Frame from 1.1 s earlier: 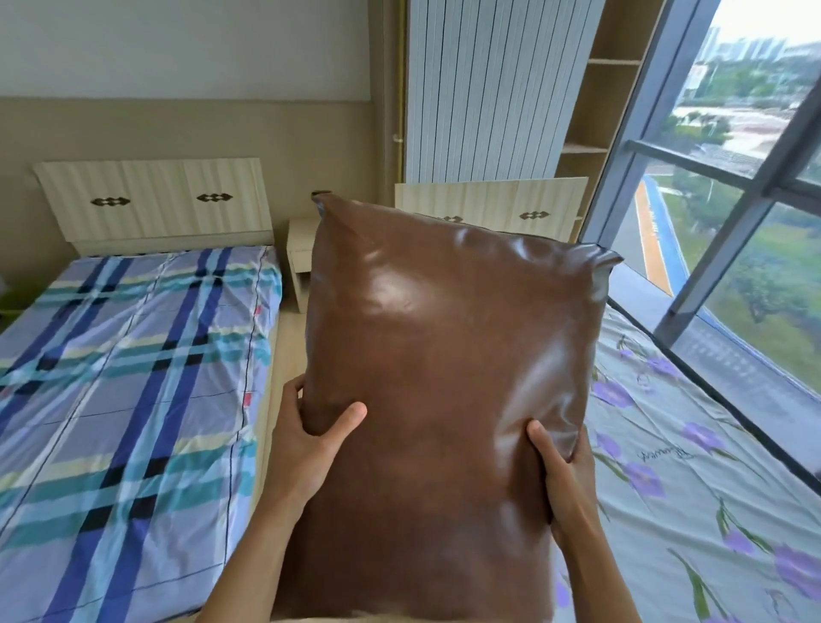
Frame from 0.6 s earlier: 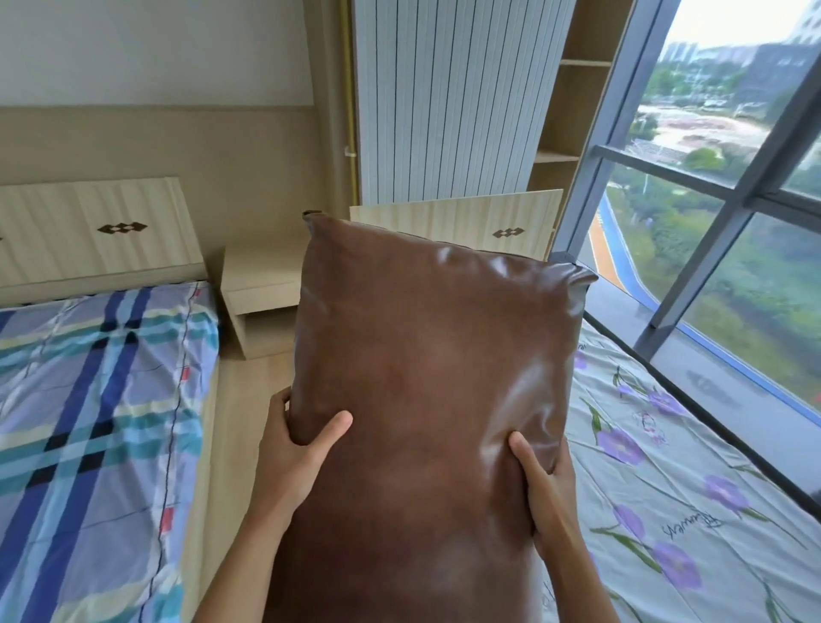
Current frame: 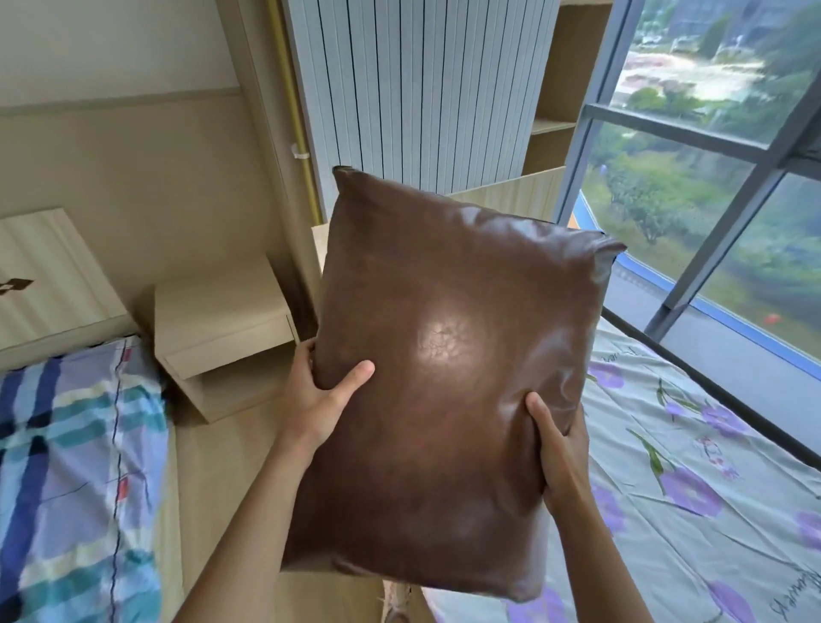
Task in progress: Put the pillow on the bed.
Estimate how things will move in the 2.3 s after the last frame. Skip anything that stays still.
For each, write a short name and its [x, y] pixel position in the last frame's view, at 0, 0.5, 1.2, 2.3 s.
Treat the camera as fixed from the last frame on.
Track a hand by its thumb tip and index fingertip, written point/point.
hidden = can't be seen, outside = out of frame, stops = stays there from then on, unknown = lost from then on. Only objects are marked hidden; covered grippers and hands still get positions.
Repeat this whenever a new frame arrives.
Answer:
brown leather pillow: [443, 385] [450, 279] [457, 281] [456, 313]
left hand: [372, 364]/[334, 340] [414, 243]/[397, 237] [447, 250]/[444, 252] [460, 279]/[452, 279]
right hand: [529, 396]/[546, 381] [506, 291]/[525, 305] [485, 300]/[501, 318] [482, 318]/[494, 329]

